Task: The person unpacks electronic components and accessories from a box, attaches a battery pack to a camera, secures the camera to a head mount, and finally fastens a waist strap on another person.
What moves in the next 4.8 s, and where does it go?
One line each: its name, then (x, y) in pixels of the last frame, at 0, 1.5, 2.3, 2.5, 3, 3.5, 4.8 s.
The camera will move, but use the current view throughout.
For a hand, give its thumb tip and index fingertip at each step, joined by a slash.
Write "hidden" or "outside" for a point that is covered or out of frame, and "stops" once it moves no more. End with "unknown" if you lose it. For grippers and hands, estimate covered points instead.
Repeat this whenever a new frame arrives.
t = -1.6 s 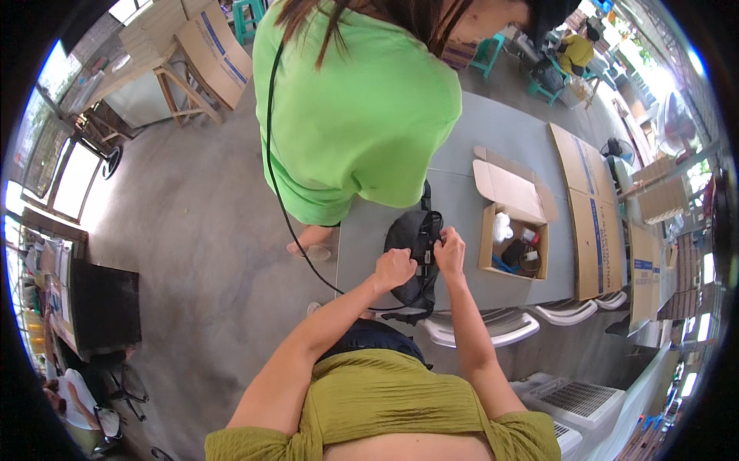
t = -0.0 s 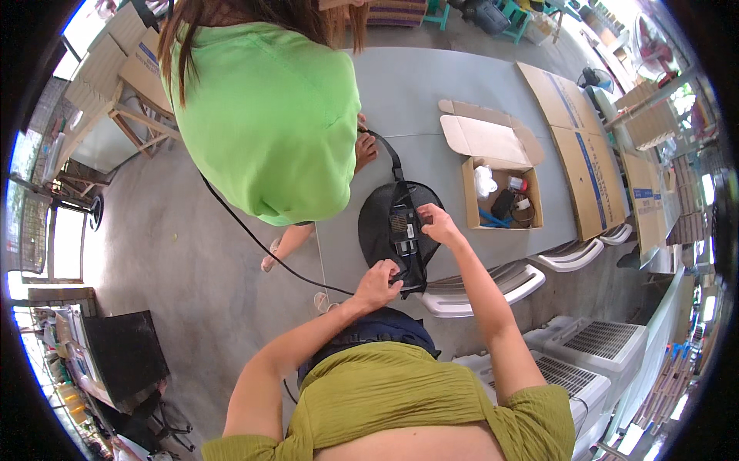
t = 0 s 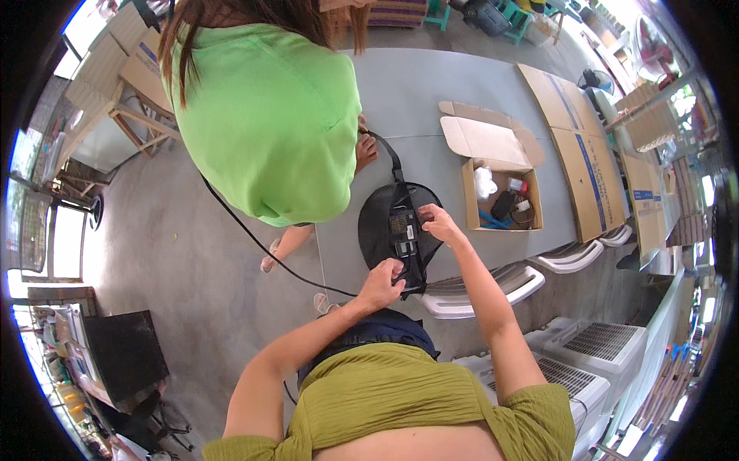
black electronic device with battery pack: (403, 235) (404, 225) (412, 227) (409, 236) (387, 226) (408, 244) (397, 251)
left hand: (401, 281)/(397, 264) (389, 220)/(394, 228) (427, 209)/(411, 216) (427, 221)/(410, 223) (415, 212)/(395, 210) (426, 238)/(417, 236) (393, 248)/(399, 243)
right hand: (422, 227)/(416, 211) (412, 212)/(408, 222) (425, 236)/(415, 220) (417, 245)/(412, 226) (399, 234)/(390, 213) (410, 258)/(408, 243) (374, 287)/(379, 278)

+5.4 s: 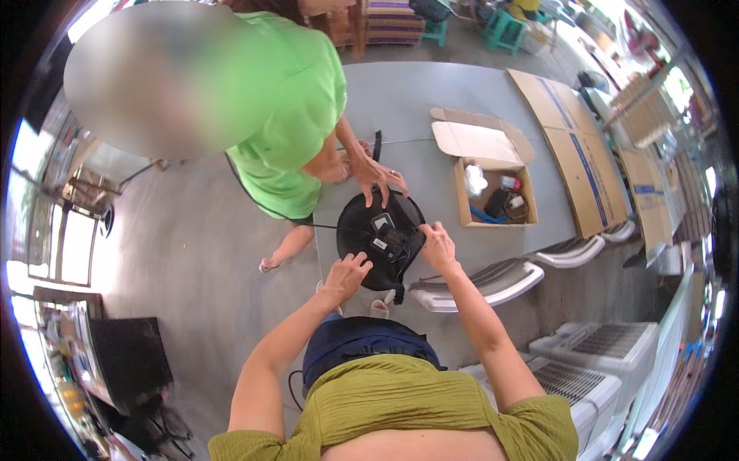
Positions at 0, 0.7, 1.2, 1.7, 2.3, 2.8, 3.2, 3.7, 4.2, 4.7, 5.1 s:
black mesh waist bag: (380, 237) (372, 244) (373, 243) (376, 243) (379, 244) (379, 245) (381, 246) (381, 246) (387, 246) (383, 251) (376, 252)
left hand: (362, 274)/(367, 268) (367, 282)/(367, 276) (380, 278)/(383, 270) (391, 298)/(396, 289) (405, 292)/(401, 291) (396, 291)/(395, 290) (402, 285)/(402, 281) (402, 285)/(401, 283) (401, 286)/(400, 285) (384, 276)/(385, 266) (369, 262)/(361, 244)
right hand: (424, 242)/(421, 227) (385, 239)/(407, 207) (387, 231)/(411, 206) (422, 262)/(423, 263) (431, 277)/(433, 273) (420, 294)/(420, 284) (399, 293)/(406, 281) (395, 291)/(399, 292) (397, 301)/(399, 295) (428, 252)/(431, 247) (402, 226)/(402, 229)

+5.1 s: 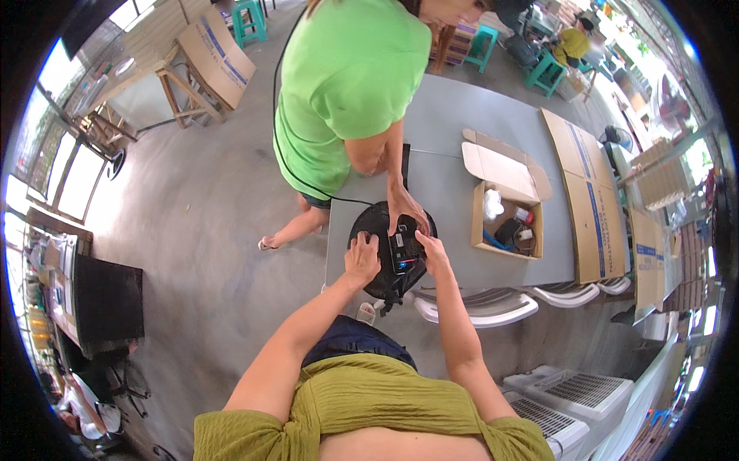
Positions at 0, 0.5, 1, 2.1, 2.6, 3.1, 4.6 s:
black mesh waist bag: (390, 250) (392, 249) (376, 251) (380, 248) (399, 237) stops
black electronic device with battery pack: (405, 249) (405, 250) (389, 253) (379, 257) (385, 248) (397, 247) (396, 247)
left hand: (379, 259)/(375, 240) (376, 251)/(363, 234) (360, 256)/(348, 228) (362, 252)/(403, 242) (371, 240)/(408, 229) (373, 251)/(382, 244) (371, 261)/(366, 263)
right hand: (418, 232)/(416, 237) (409, 228)/(408, 233) (402, 229)/(397, 240) (417, 249)/(420, 251) (438, 239)/(442, 238) (442, 232)/(449, 231) (388, 237)/(409, 214)

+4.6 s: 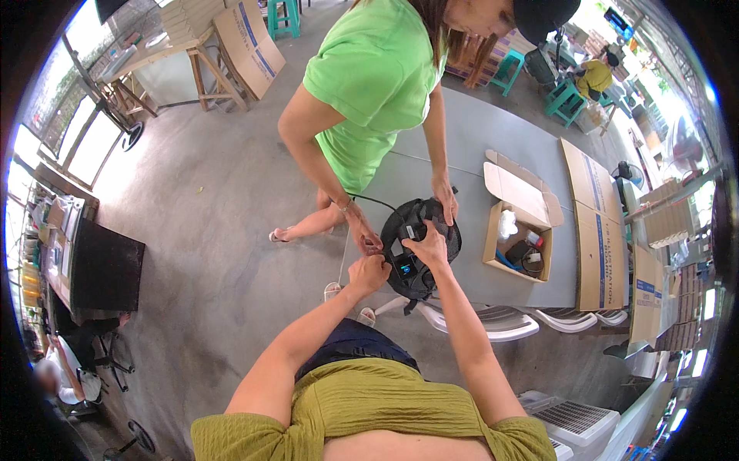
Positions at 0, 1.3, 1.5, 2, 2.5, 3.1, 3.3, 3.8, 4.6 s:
left hand: (386, 263)/(380, 265) (379, 263)/(374, 265) (391, 261)/(383, 262) (430, 298)/(438, 295) (433, 301)/(438, 297) (436, 291)/(434, 286) (431, 284)/(427, 281) (426, 287)/(423, 284) (429, 302)/(428, 297)
right hand: (406, 242)/(427, 221) (402, 253)/(429, 227) (400, 256)/(428, 226) (466, 278)/(466, 270) (453, 309)/(455, 303) (431, 293)/(435, 289) (427, 290)/(432, 289) (424, 300)/(429, 297) (422, 304)/(427, 301)

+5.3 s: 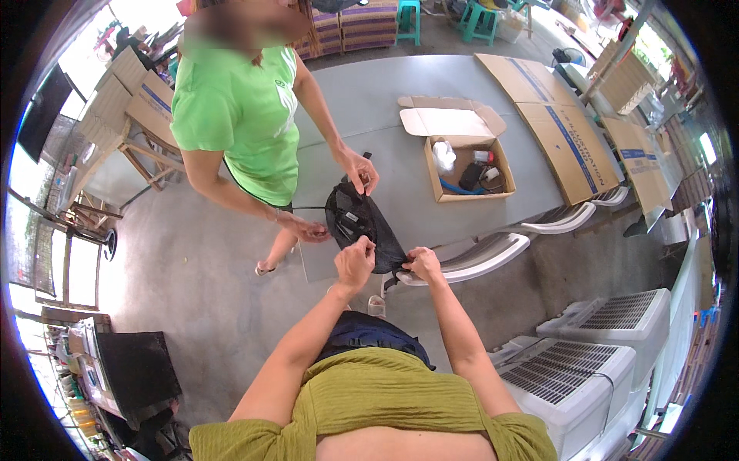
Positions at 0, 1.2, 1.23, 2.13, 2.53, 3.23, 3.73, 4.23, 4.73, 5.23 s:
black mesh waist bag: (363, 228) (365, 230) (364, 231) (361, 234) (364, 234) (364, 234) (345, 216) (342, 211) (342, 230) (342, 230)
left hand: (372, 248)/(370, 246) (353, 230)/(351, 228) (354, 232)/(352, 231) (322, 206)/(320, 205) (330, 188)/(329, 184) (331, 202)/(332, 194) (311, 177)/(310, 173) (309, 187)/(304, 162) (288, 327)/(272, 313) (290, 341)/(279, 332)
right hand: (403, 266)/(408, 258) (358, 251)/(368, 229) (356, 252)/(367, 229) (359, 250)/(364, 246) (360, 245)/(366, 240) (345, 226)/(348, 218) (328, 207)/(330, 201) (329, 201)/(325, 175) (346, 308)/(334, 300) (334, 327)/(325, 310)

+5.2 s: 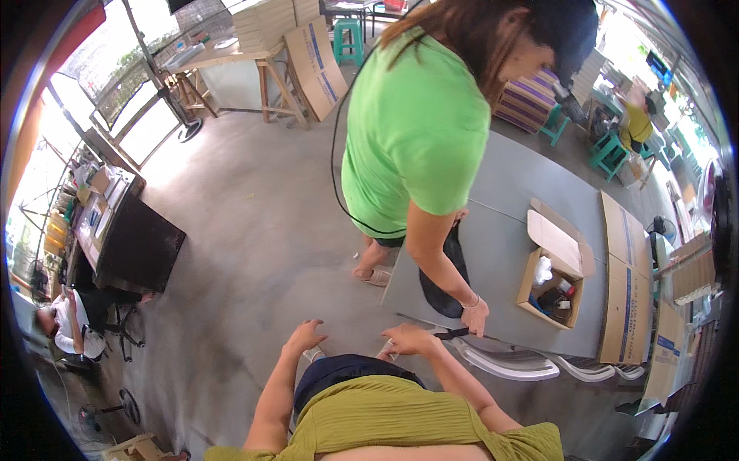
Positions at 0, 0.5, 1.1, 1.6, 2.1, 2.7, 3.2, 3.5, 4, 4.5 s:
black mesh waist bag: (445, 279) (445, 279) (445, 279) (445, 279) (445, 279) (451, 277) (449, 274) (444, 265) (434, 257) (428, 250)
left hand: (326, 338)/(321, 323) (253, 352)/(254, 349) (240, 332)/(242, 326) (259, 333)/(258, 320) (383, 290)/(395, 268) (465, 258)/(479, 246) (458, 264)/(460, 262) (459, 257)/(451, 258) (443, 234)/(432, 243) (393, 198)/(397, 212)
right hand: (385, 354)/(384, 336) (288, 356)/(287, 337) (301, 330)/(311, 317) (387, 355)/(400, 355) (490, 294)/(507, 293) (477, 268)/(485, 259) (481, 269)/(495, 254) (466, 263)/(469, 245) (516, 259)/(513, 254) (538, 288)/(529, 283)

